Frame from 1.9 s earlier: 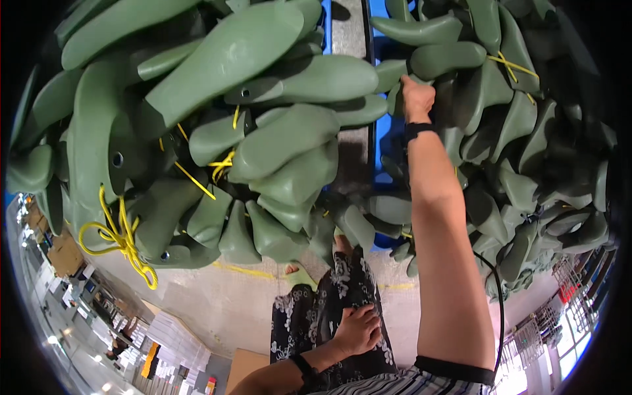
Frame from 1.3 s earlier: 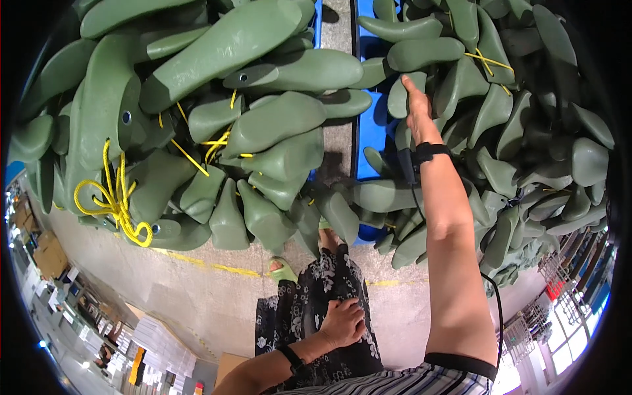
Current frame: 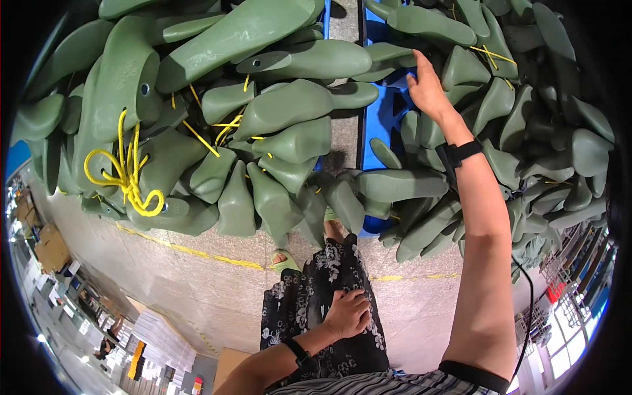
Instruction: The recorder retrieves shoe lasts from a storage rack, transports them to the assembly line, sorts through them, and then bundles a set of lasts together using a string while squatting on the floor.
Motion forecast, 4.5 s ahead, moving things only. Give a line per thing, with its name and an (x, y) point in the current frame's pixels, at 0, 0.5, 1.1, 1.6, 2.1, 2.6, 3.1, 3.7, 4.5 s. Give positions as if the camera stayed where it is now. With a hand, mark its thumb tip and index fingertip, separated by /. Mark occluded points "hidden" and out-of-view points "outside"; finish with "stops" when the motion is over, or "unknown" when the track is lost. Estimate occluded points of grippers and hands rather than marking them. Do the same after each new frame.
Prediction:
bundle of green shoe lasts tied with white string: hidden hidden (430, 112) (430, 112) (426, 108) (422, 104) (411, 105) (410, 110) (382, 124)
left hand: (367, 313)/(367, 306) (365, 314)/(365, 308) (366, 313)/(366, 308) (373, 310)/(374, 304) (379, 311)/(376, 304) (375, 321)/(372, 316) (376, 318)/(372, 313) (357, 336)/(360, 326) (364, 320)/(363, 315)
right hand: (409, 74)/(413, 51) (439, 95)/(444, 61) (439, 91)/(452, 60) (424, 66)/(431, 60) (427, 61)/(431, 55) (422, 60)/(425, 58) (404, 57)/(428, 62) (427, 72)/(427, 65) (397, 109)/(398, 111)

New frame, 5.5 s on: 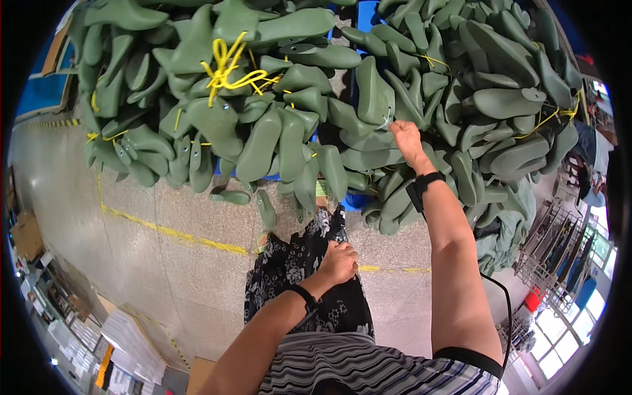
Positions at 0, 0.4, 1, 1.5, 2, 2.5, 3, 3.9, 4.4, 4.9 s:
bundle of green shoe lasts tied with white string: (370, 118) (375, 134) (343, 228) (320, 260) (335, 255) (291, 251) (287, 251) (287, 251) (287, 251) (288, 257)
left hand: (354, 265)/(354, 263) (242, 290)/(241, 279) (216, 326)/(215, 320) (263, 357)/(264, 355) (266, 360)/(259, 352) (248, 362)/(245, 363) (268, 373)/(268, 374) (279, 384)/(281, 382) (265, 279)/(263, 275) (273, 280)/(270, 274)
right hand: (391, 123)/(393, 133) (388, 134)/(390, 139) (375, 235)/(382, 245) (332, 283)/(337, 287) (323, 280)/(326, 287) (307, 274)/(308, 277) (318, 353)/(318, 339) (289, 393)/(290, 390) (274, 283)/(283, 284) (273, 280)/(277, 283)

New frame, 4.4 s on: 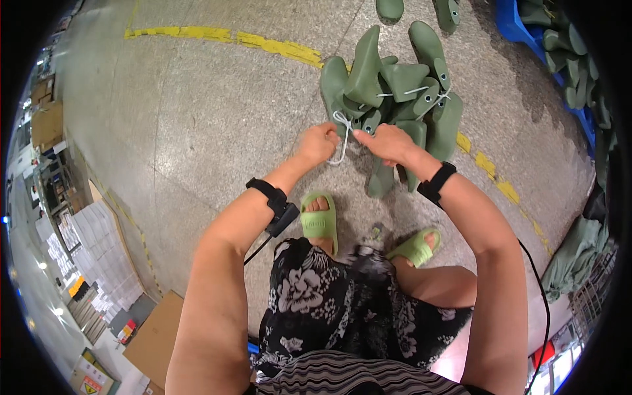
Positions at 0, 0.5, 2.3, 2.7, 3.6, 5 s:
bundle of green shoe lasts tied with white string: (397, 104) (400, 99) (406, 89) (406, 90) (400, 102) (406, 94)
green shoe last with metal socket: (365, 71) (365, 71) (365, 71) (365, 71) (365, 71) (328, 61)
left hand: (335, 136)/(333, 131) (360, 129)/(355, 114) (310, 24)/(311, 28) (270, 12)/(286, 17) (348, 113)/(352, 123) (349, 76)/(370, 54)
right hand: (359, 136)/(378, 150) (366, 114)/(375, 122) (355, 130)/(366, 130) (355, 140)/(357, 137) (396, 69)/(397, 53) (367, 125)/(372, 117)

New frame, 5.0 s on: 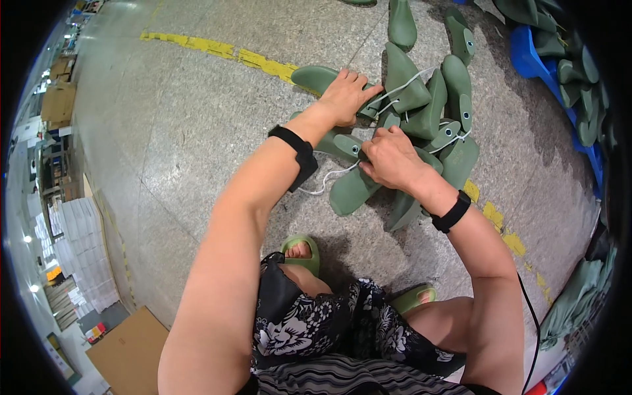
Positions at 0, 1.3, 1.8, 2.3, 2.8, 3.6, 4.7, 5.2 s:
bundle of green shoe lasts tied with white string: (415, 133) (424, 140) (424, 135) (429, 140) (441, 142) (432, 137) (426, 146) (428, 146)
green shoe last with metal socket: (331, 86) (261, 96) stops
green shoe last with metal socket: (332, 142) (276, 138) (235, 130) stops
left hand: (354, 108)/(379, 84) (288, 152)/(303, 146) (301, 110)/(302, 102) (360, 159)/(345, 161) (399, 143)/(392, 142) (368, 108)/(370, 110) (382, 96)/(382, 90) (390, 99)/(380, 109)
right hand: (368, 165)/(375, 156) (386, 175)/(398, 166) (386, 155)/(386, 155) (362, 147)/(371, 148) (392, 117)/(400, 98) (364, 187)/(370, 190) (396, 97)/(382, 89) (409, 91)/(407, 88)

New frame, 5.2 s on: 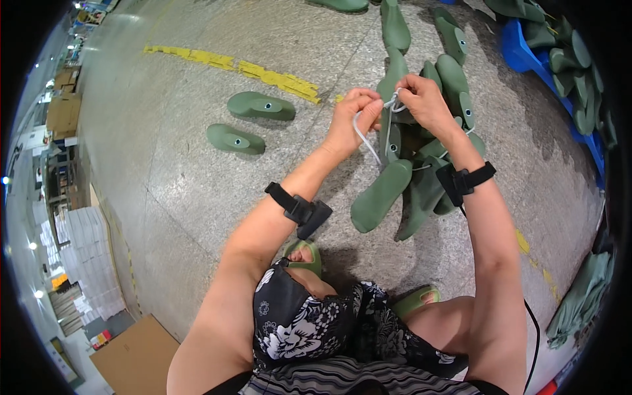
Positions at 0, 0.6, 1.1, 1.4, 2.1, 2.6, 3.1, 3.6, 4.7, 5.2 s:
bundle of green shoe lasts tied with white string: (420, 146) (416, 145) (414, 143) (420, 145) (417, 145) (418, 144) (409, 137) (414, 132) (395, 120) (398, 122)
left hand: (379, 102)/(371, 112) (351, 126)/(343, 137) (376, 148)/(368, 156) (384, 107)/(389, 105) (392, 138)/(399, 130) (380, 131)/(382, 129) (356, 115)/(360, 115) (370, 104)/(369, 110) (355, 100)/(357, 107) (358, 102)/(359, 109)
right hand: (399, 94)/(397, 91) (406, 101)/(400, 89) (421, 97)/(432, 100) (382, 104)/(395, 112) (391, 136)/(397, 143) (393, 128)/(398, 131) (370, 121)/(371, 123) (384, 113)/(388, 116) (371, 123)/(376, 127) (372, 123)/(379, 133)

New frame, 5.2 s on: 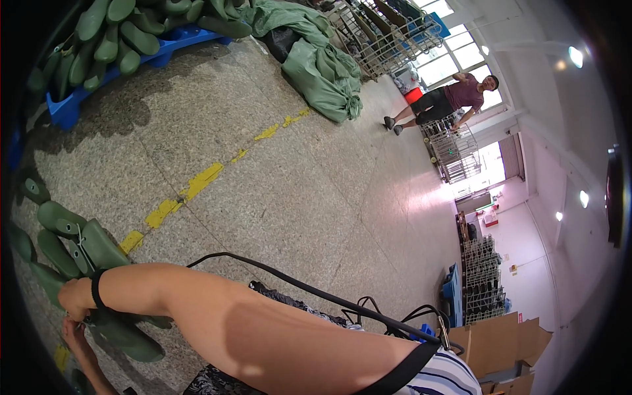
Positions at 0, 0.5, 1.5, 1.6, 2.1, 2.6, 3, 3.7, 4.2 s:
bundle of green shoe lasts tied with white string: (87, 276) (103, 280) (117, 255) (116, 253) (107, 244) (83, 232) (89, 242) stops
green shoe last with metal socket: hidden hidden hidden hidden hidden hidden hidden (92, 321) (325, 210)
left hand: (67, 315)/(73, 314) (77, 308)/(78, 300) (79, 315)/(80, 313) (79, 314)/(80, 313) (103, 393)/(92, 391) unknown
right hand: (78, 318)/(85, 315) (78, 308)/(81, 294) (74, 309)/(78, 306) (68, 296)/(72, 293) (152, 352)/(141, 359) (84, 339)/(67, 338) unknown

